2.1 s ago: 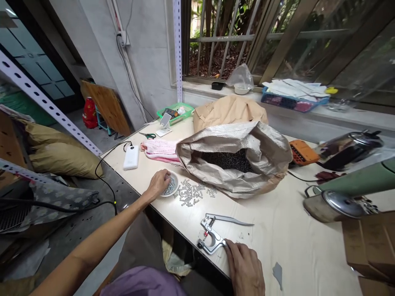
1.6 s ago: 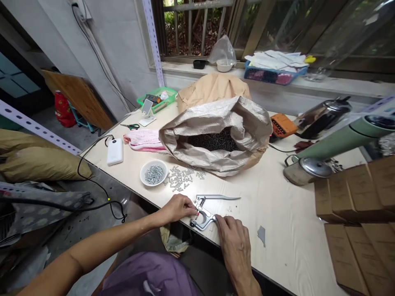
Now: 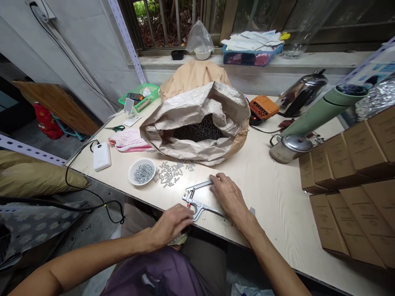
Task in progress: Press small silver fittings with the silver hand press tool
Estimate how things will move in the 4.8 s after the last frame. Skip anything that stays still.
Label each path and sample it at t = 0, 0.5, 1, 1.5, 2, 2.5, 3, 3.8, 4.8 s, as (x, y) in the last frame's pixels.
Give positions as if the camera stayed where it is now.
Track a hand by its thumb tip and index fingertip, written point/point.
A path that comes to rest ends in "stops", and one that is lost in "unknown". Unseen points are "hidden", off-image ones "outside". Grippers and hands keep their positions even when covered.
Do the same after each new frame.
silver hand press tool: (200, 204) (200, 203) (200, 204) (199, 205) (199, 205) (210, 205) (211, 206) (197, 200) hidden
left hand: (190, 219)/(194, 221) (188, 206)/(186, 211) (187, 209)/(181, 214) (188, 209)/(180, 213) (188, 208)/(184, 210) (208, 212)/(211, 196) (209, 209)/(208, 205) (180, 188)/(181, 187) (158, 164)/(160, 168)
right hand: (216, 185)/(211, 181) (215, 214)/(211, 206) (220, 215)/(211, 208) (214, 215)/(213, 182) (216, 209)/(215, 193) (220, 213)/(217, 197) (225, 208)/(219, 209) (216, 206)/(210, 208) unknown

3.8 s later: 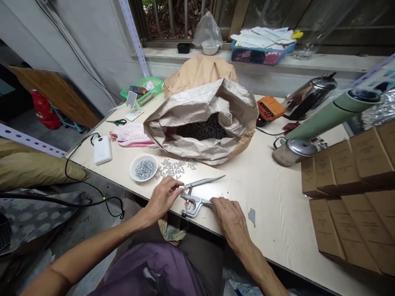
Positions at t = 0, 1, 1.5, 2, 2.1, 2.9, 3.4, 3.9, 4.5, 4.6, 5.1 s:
silver hand press tool: (199, 199) hidden hidden (209, 201) (208, 202) (205, 202) (209, 205) stops
small silver fitting: hidden hidden hidden hidden (175, 190) (195, 204) (195, 206) (195, 207) stops
left hand: (182, 187)/(184, 185) (160, 161)/(162, 165) (152, 165)/(152, 169) (159, 173)/(159, 177) (172, 184)/(172, 188) (195, 202)/(194, 205) (194, 203)/(192, 206) (196, 204)/(191, 208) (193, 205)/(192, 210) (193, 206)/(191, 211) (192, 209)/(188, 212)

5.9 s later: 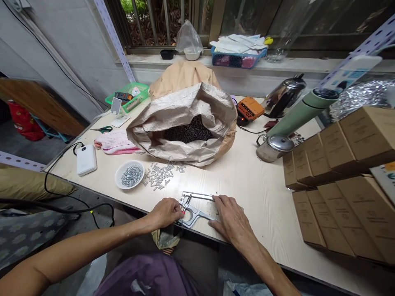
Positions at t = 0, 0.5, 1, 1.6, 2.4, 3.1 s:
silver hand press tool: (197, 211) (208, 210) (208, 209) (194, 204) (192, 204) (191, 206)
left hand: (180, 214)/(176, 218) (207, 216)/(209, 197) (204, 210)/(204, 211) (159, 235)/(167, 234) (158, 225)/(156, 214) (161, 238)/(165, 234)
right hand: (215, 218)/(212, 198) (215, 217)/(212, 200) (212, 215)/(218, 217) (200, 215)/(201, 206) (201, 215)/(205, 207) (196, 218)/(200, 209)

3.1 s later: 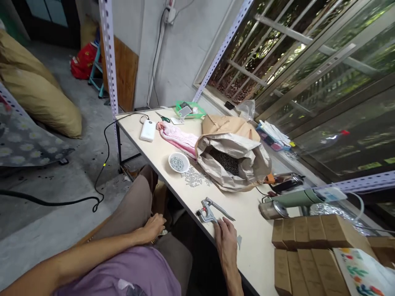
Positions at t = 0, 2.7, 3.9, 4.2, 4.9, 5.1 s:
left hand: (162, 227)/(165, 226) (181, 164)/(181, 167) (203, 207)/(200, 209) (201, 208)/(198, 210) (204, 213)/(201, 212) (203, 213)/(200, 212)

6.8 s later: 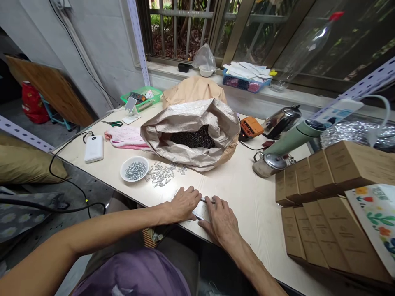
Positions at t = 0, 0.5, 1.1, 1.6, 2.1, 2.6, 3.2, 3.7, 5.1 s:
silver hand press tool: (199, 208) (195, 210) (184, 205) (198, 185) (192, 194) (185, 203) stops
left hand: (195, 219)/(199, 199) (195, 217)/(193, 210) (171, 191)/(173, 185) (173, 207)/(170, 209) (140, 160)/(139, 163) (138, 165)/(140, 166) (172, 204)/(171, 206) (170, 206)/(169, 209) (170, 211)/(168, 211)
right hand: (204, 217)/(205, 197) (205, 215)/(204, 219) (198, 213)/(197, 215) (206, 201)/(207, 198) unknown

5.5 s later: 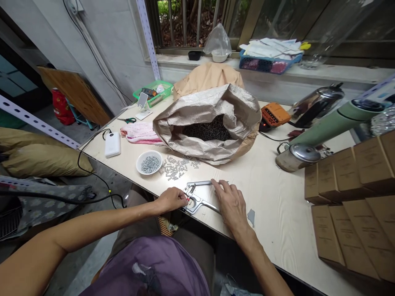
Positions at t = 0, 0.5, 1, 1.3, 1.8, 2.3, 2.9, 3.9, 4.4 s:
left hand: (186, 202)/(183, 205) (186, 202)/(183, 204) (184, 202)/(183, 204) (193, 218)/(195, 218) (194, 221)/(196, 223) (186, 200)/(183, 203) (185, 202)/(184, 205) (187, 203)/(185, 205) (189, 203)/(184, 205)
right hand: (220, 191)/(212, 182) (219, 185)/(215, 188) (219, 185)/(215, 186) (222, 186)/(215, 188) (218, 180)/(215, 184) (216, 184)/(213, 182) (220, 185)/(216, 185) (211, 207)/(217, 186) (213, 212)/(217, 191)

